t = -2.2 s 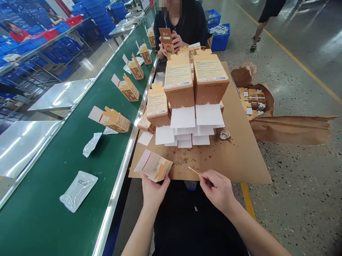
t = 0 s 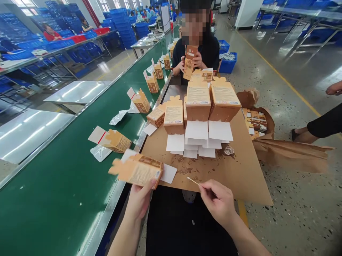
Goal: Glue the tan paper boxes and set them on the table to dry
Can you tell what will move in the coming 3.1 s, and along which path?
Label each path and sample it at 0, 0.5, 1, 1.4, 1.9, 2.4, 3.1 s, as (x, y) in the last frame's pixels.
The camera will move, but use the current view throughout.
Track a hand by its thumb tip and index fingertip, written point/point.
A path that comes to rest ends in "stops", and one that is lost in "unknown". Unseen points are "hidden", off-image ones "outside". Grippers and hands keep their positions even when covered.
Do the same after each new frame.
cotton glue swab: (193, 181) (178, 174) (194, 180) (201, 180) (206, 180) (208, 181) (234, 155)
tan paper box: (139, 171) (149, 164) (163, 169) (119, 177) (129, 108) stops
tan paper box: hidden hidden (158, 129) (158, 129) (158, 129) (159, 120) (147, 160)
left hand: (156, 177)/(151, 168) (165, 171)/(159, 167) (171, 175)/(159, 165) (141, 174)/(127, 169) (111, 183)/(82, 185) (166, 130)/(155, 124) (145, 172)/(149, 159)
right hand: (201, 184)/(199, 193) (184, 177)/(184, 187) (201, 184)/(199, 195) (207, 183)/(207, 193) (212, 184)/(212, 193) (215, 186)/(213, 194) (239, 159)/(239, 166)

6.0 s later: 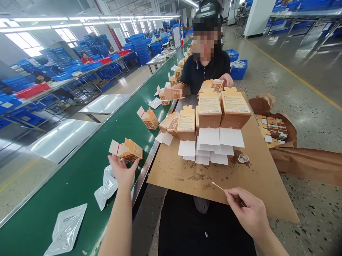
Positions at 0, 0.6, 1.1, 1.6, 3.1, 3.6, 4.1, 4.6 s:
cotton glue swab: (219, 187) (228, 191) (236, 191) (241, 166) (212, 188) (225, 187) (236, 189) (189, 187)
tan paper box: (130, 150) (161, 103) stops
tan paper box: (169, 123) (169, 123) (167, 115) (161, 166) (113, 182) (118, 160) stops
tan paper box: hidden hidden (168, 122) (168, 122) (168, 122) (168, 122) (156, 126) (157, 171)
left hand: (137, 160)/(113, 152) (159, 136)/(154, 127) (158, 119)/(157, 122) (164, 174)/(159, 165) (131, 183)/(109, 183) (145, 148)/(140, 145) (154, 134)/(148, 135) (166, 175)/(160, 169)
right hand: (227, 192)/(226, 201) (236, 197)/(235, 205) (243, 197)/(241, 204) (244, 169)/(245, 179) (219, 193)/(219, 202) (231, 193)/(231, 200) (243, 198)/(242, 205) (198, 191)/(198, 202)

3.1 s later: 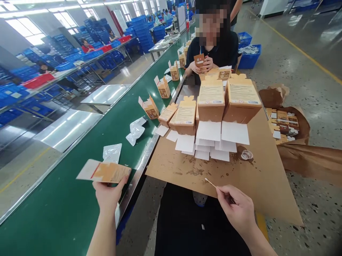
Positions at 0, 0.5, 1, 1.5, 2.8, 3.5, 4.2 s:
cotton glue swab: (211, 183) (225, 182) (236, 186) (187, 180) (204, 185) (235, 180) (258, 159)
tan paper box: (110, 173) (159, 90) stops
tan paper box: (168, 114) (168, 114) (155, 118) (154, 164) (151, 160) (140, 109) (140, 109)
left hand: (131, 174)/(110, 172) (144, 140)/(139, 136) (154, 126)/(148, 127) (165, 168)/(159, 161) (163, 165)/(147, 161) (148, 139)/(147, 137) unknown
right hand: (218, 188)/(217, 197) (230, 189)/(230, 196) (242, 195)/(241, 202) (197, 185)/(196, 196) (211, 189)/(210, 200) (242, 187)/(240, 194) (264, 165)/(262, 172)

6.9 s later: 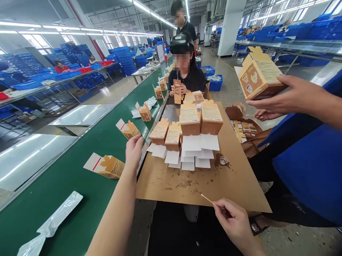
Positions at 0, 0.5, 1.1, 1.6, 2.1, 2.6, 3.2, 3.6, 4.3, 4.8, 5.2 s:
cotton glue swab: (207, 199) (222, 193) (227, 162) (201, 190) (189, 191) (202, 194) (205, 194) (206, 190) (226, 191) (189, 194) (179, 186)
tan paper box: (159, 132) (147, 137) (161, 179) (163, 175) (164, 177) (172, 186) (98, 185) (104, 176) (139, 143) stops
tan paper box: hidden hidden hidden hidden hidden hidden hidden (154, 127) (155, 128) (149, 176) (155, 173)
left hand: (144, 138)/(143, 139) (145, 143)/(144, 145) (168, 188)/(161, 180) (172, 184)/(160, 177) (175, 188)/(160, 178) (177, 194)/(161, 190) (114, 188)/(87, 192) (118, 185)/(89, 186) (154, 126)/(149, 130) (157, 182)/(151, 175) (164, 180)/(156, 177)
right hand: (214, 203)/(214, 214) (230, 197)/(227, 206) (230, 164)/(233, 171) (208, 192)/(207, 200) (197, 196)/(195, 206) (209, 198)/(208, 209) (213, 198)/(213, 208) (213, 194)/(213, 202) (229, 196)/(230, 203) (196, 197)/(196, 208) (184, 189)/(185, 199)

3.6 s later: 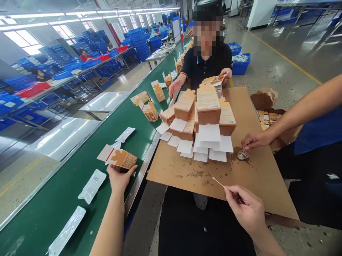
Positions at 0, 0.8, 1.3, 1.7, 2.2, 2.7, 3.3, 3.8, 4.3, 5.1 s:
cotton glue swab: (219, 183) (242, 187) (200, 184) (190, 174) (210, 183) (220, 183) (233, 184) (234, 185) (250, 165) (192, 192)
tan paper box: (121, 158) (151, 130) stops
tan paper box: (168, 114) (168, 115) (161, 163) (167, 160) (178, 165) (157, 156) (121, 141) stops
tan paper box: hidden hidden hidden hidden hidden hidden (165, 120) hidden hidden (173, 164)
left hand: (135, 166)/(112, 164) (167, 113)/(162, 118) (169, 169)/(164, 161) (176, 167)/(168, 163) (183, 174)/(172, 163) unknown
right hand: (227, 189)/(226, 196) (245, 193)/(245, 200) (208, 188)/(206, 198) (195, 178)/(196, 188) (216, 188)/(215, 199) (227, 188)/(225, 196) (240, 191)/(238, 197) (241, 193)/(238, 199) (256, 170)/(254, 177) (198, 194)/(196, 206)

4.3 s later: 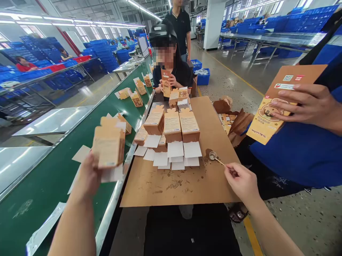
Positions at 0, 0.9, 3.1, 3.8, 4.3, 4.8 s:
cotton glue swab: (220, 162) (175, 204) (215, 185) (179, 196) (194, 190) (197, 186)
tan paper box: hidden (151, 180) (103, 154) stops
tan paper box: hidden (140, 133) (131, 153) (146, 180) (160, 190) (81, 200)
right hand: (225, 166)/(225, 173) (181, 204)/(181, 218) (221, 191)/(221, 198) (184, 197)/(185, 210) (199, 193)/(200, 203) (203, 191)/(204, 198)

